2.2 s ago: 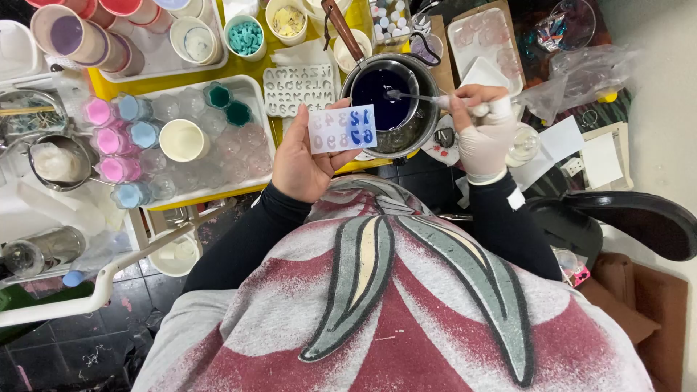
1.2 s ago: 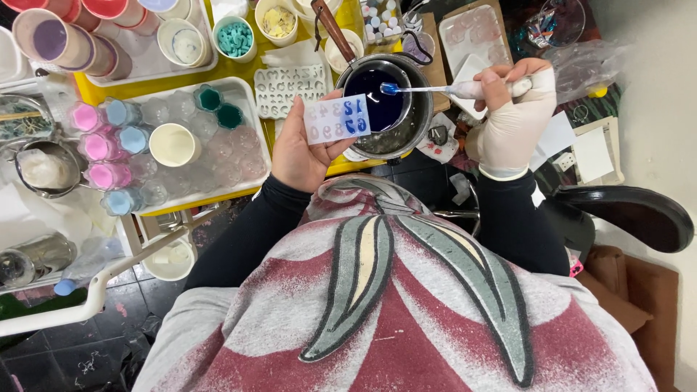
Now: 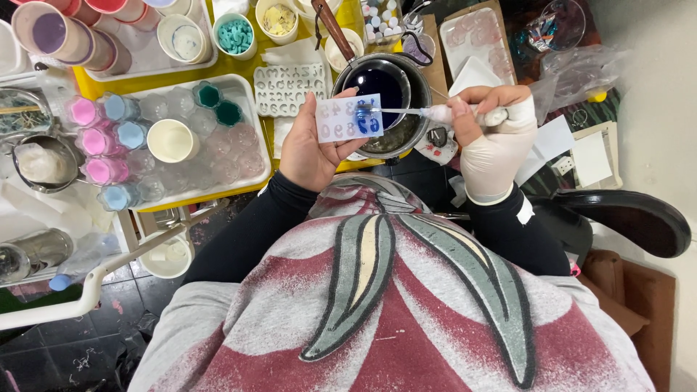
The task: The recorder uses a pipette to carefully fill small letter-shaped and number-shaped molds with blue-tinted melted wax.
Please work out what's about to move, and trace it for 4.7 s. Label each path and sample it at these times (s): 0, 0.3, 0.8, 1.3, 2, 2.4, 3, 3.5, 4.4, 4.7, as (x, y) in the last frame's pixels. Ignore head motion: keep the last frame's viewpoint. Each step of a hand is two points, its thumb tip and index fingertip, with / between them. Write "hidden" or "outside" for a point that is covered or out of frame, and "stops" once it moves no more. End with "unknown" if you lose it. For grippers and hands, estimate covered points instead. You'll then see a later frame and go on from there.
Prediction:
small metal spoon tool with white handle: (433, 112) (425, 112) (417, 122) (442, 123) (422, 107) (434, 112) (419, 102) (431, 109) (434, 116) (422, 109)
right hand: (458, 106)/(482, 110) (447, 107)/(471, 105) (434, 128)/(459, 128) (470, 132)/(498, 127) (451, 115)/(478, 103) (467, 117)/(496, 105) (449, 107)/(473, 96) (467, 113)/(492, 104) (468, 119)/(494, 116) (451, 115)/(476, 104)

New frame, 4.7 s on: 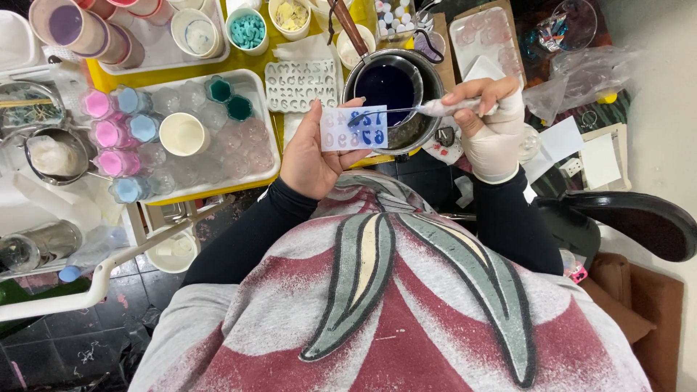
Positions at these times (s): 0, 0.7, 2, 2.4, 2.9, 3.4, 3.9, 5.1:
translucent silicone number mold: (354, 128) (350, 122) (363, 115) (360, 116) (359, 115) (357, 116) (356, 104) (359, 103)
small metal spoon tool with white handle: (427, 108) (444, 102) (444, 115) (435, 126) (427, 138) (429, 116) (417, 136) (408, 144)
left hand: (312, 102)/(362, 101) (306, 100)/(354, 95) (323, 92)/(369, 87) (319, 92)/(367, 89) (318, 92)/(366, 88) (314, 92)/(364, 89) (312, 87)/(358, 77) (315, 88)/(358, 77)
right hand: (456, 114)/(482, 104) (454, 109)/(472, 110) (475, 98)/(494, 99) (460, 119)/(485, 122) (445, 143)/(472, 152) (455, 119)/(479, 125) (436, 147)/(462, 156) (424, 156)/(448, 166)

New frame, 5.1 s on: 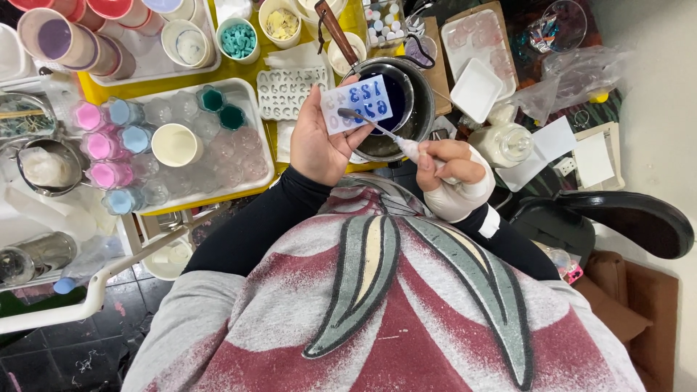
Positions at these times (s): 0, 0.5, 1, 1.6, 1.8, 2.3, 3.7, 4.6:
translucent silicone number mold: (356, 105) (354, 105) (353, 106) (352, 107) (354, 109) (342, 113) (353, 105) (359, 110)
small metal spoon tool with white handle: (405, 145) (424, 133) (417, 139) (416, 139) (411, 143) (461, 105) (449, 97) (425, 124)
left hand: (312, 90)/(355, 80) (310, 91)/(353, 78) (308, 92)/(352, 80) (308, 92)/(353, 80) (309, 93)/(353, 80) (298, 100)/(342, 86) (312, 87)/(354, 78) (317, 90)/(362, 82)
right hand: (421, 157)/(445, 166) (441, 146)/(466, 156) (433, 154)/(457, 164) (433, 155)/(456, 165) (426, 157)/(448, 167) (486, 112)/(503, 125) (484, 84)/(500, 97) (449, 117)/(473, 121)

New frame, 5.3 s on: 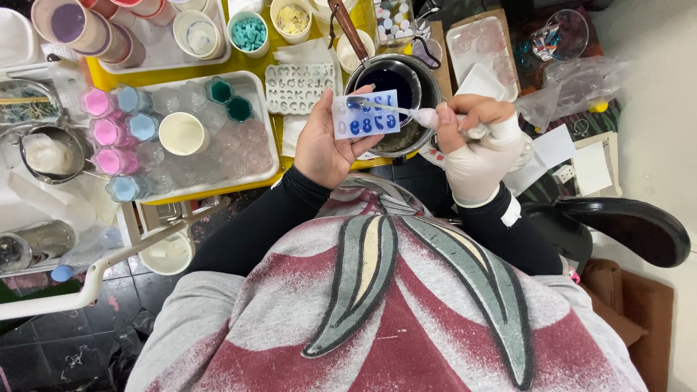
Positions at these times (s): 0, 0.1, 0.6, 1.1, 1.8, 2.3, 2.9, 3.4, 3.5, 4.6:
translucent silicone number mold: (366, 114) (365, 114) (362, 114) (348, 120) (355, 125) (369, 123) stops
small metal spoon tool with white handle: (420, 115) (420, 117) (459, 109) (425, 110) (461, 89) (431, 115) (423, 124) (421, 131) (427, 131) (420, 114)
left hand: (324, 92)/(373, 88) (323, 91)/(373, 88) (320, 94)/(369, 88) (306, 100)/(353, 94) (316, 104)/(360, 99) (330, 99)/(376, 98) (324, 101)/(373, 99) stops
right hand: (442, 114)/(467, 120) (438, 116)/(464, 124) (492, 110)/(513, 125) (437, 100)/(451, 105) (494, 73)/(513, 79) (459, 102)/(479, 105) (443, 120)/(467, 127) (439, 137)/(469, 145) (449, 144)/(479, 147) (451, 120)/(476, 112)

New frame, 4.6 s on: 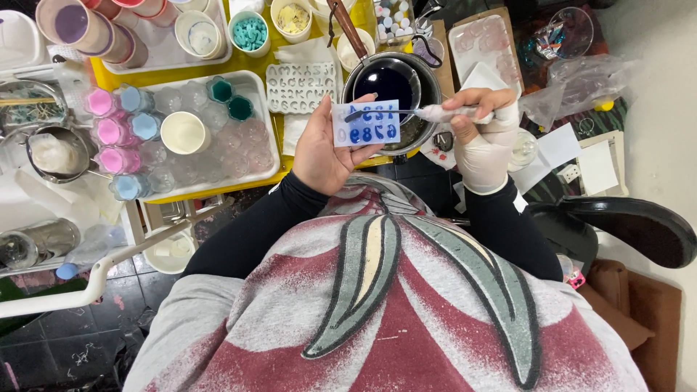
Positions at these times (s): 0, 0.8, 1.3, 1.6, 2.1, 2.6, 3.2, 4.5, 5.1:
translucent silicone number mold: (366, 123) (367, 125) (365, 123) (366, 112) (373, 93) (373, 92) (372, 92) (369, 95) (366, 94)
small metal spoon tool with white handle: (423, 112) (421, 104) (440, 114) (444, 125) (415, 141) (407, 155) (412, 145) (398, 152) (403, 150)
left hand: (323, 98)/(375, 98) (323, 99)/(375, 99) (322, 96)/(374, 97) (316, 90)/(370, 85) (316, 81)/(371, 68) (314, 80)/(373, 67) (312, 79)/(371, 68) (310, 82)/(367, 72) (306, 82)/(366, 70)
right hand: (454, 118)/(479, 110) (450, 109)/(473, 102) (474, 116)/(500, 109) (471, 136)/(487, 127) (421, 165)/(428, 171) (412, 185)/(415, 182) (415, 175)/(424, 173) (405, 179)/(406, 180) (410, 178)/(413, 182)

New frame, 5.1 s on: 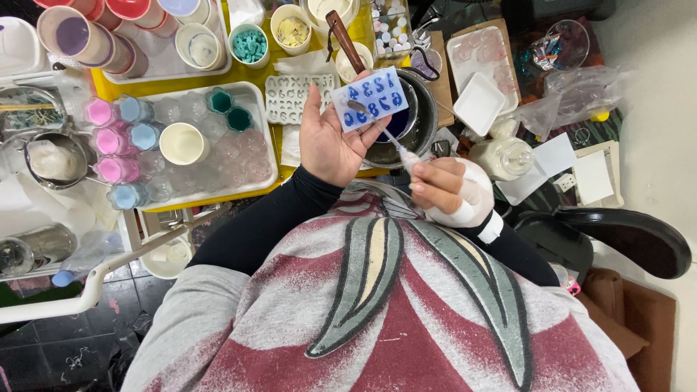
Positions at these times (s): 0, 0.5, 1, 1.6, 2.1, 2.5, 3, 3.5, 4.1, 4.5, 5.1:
translucent silicone number mold: (369, 99) (371, 99) (374, 118) (377, 133) (375, 133) (378, 137) (378, 139) (376, 138) (375, 141) (370, 138) (362, 142)
small metal spoon tool with white handle: (405, 155) (403, 157) (441, 132) (427, 128) (441, 131) (429, 122) (443, 126) (449, 121) (421, 122) (460, 102) (429, 106)
left hand: (310, 86)/(369, 76) (311, 86)/(370, 74) (317, 90)/(381, 94) (322, 99)/(387, 109) (320, 99)/(385, 110) (325, 101)/(389, 113) (325, 102)/(388, 116) (322, 103)/(385, 115) (323, 105)/(385, 118) (317, 104)/(380, 115) (309, 110)/(371, 121)
right hand: (411, 182)/(415, 185) (410, 184)/(413, 184) (471, 150)/(489, 137) (456, 138)/(473, 126) (474, 137)/(495, 127) (458, 128)/(477, 118) (473, 129)/(494, 120) (481, 125)/(500, 115) (446, 125)/(465, 117) (492, 103)/(511, 99) (442, 95)/(455, 96)

